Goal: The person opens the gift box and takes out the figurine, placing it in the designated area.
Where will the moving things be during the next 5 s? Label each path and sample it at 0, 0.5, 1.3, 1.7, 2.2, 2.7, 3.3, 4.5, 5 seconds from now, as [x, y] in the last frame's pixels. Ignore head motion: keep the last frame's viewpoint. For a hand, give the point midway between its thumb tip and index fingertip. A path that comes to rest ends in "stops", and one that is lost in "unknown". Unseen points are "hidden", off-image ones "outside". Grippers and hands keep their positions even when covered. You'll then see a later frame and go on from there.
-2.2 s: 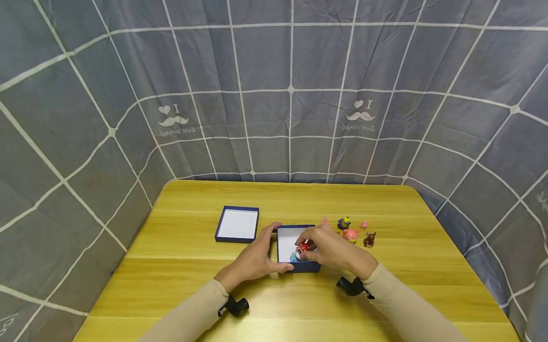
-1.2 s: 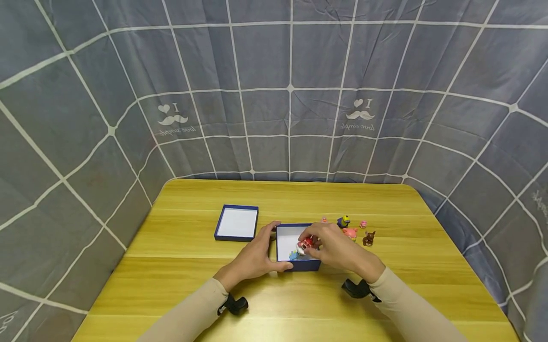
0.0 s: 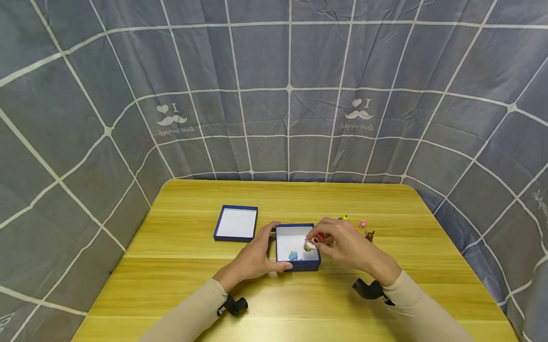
red and white figurine: [313, 243] [320, 242] [331, 242] [335, 245] [337, 251] [337, 255] stops
right hand: [309, 244] [317, 242] [327, 243] [332, 246] [333, 253] stops

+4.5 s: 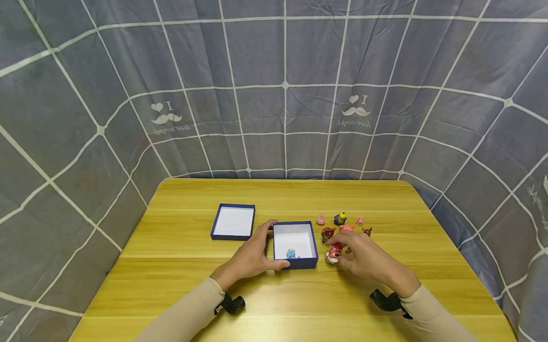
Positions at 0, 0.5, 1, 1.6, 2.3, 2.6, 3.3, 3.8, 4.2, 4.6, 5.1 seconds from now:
right hand: [331, 253] [331, 253] [330, 252] [326, 250] [326, 247] [323, 244] [299, 239] [288, 245] [285, 252] [284, 256] [284, 259]

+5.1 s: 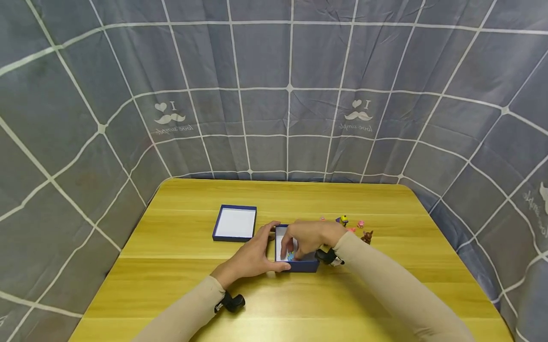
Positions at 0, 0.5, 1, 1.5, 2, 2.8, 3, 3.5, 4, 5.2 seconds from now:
light blue pony figurine: [290, 256] [290, 253] [294, 250] [291, 248] [291, 245] [297, 242] [297, 242] [299, 241] [300, 241] [307, 241]
right hand: [287, 261] [286, 257] [290, 257] [287, 254] [285, 249] [290, 248] [292, 247] [291, 246] [291, 245] [299, 247]

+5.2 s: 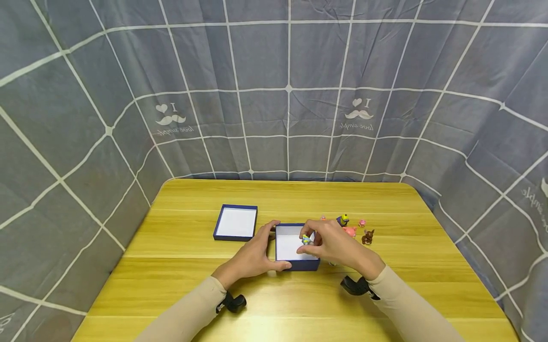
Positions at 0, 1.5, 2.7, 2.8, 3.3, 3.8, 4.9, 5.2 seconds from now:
light blue pony figurine: [306, 240] [322, 243] [336, 243] [338, 242] [343, 244] [348, 244] [357, 246] [358, 249]
right hand: [298, 247] [315, 248] [326, 246] [328, 246] [335, 247] [340, 246] [351, 248] [352, 252]

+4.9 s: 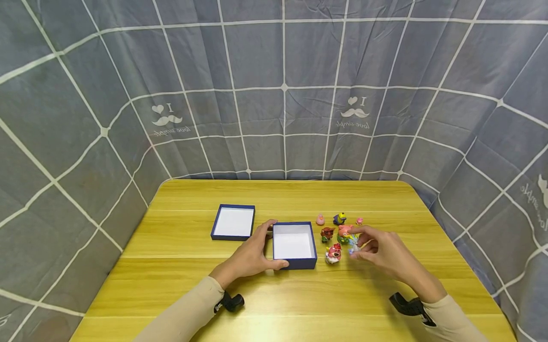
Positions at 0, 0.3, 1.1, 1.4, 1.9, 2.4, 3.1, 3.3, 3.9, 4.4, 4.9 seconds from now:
light blue pony figurine: [354, 244] [355, 247] [353, 256] stops
right hand: [347, 246] [349, 250] [347, 258] stops

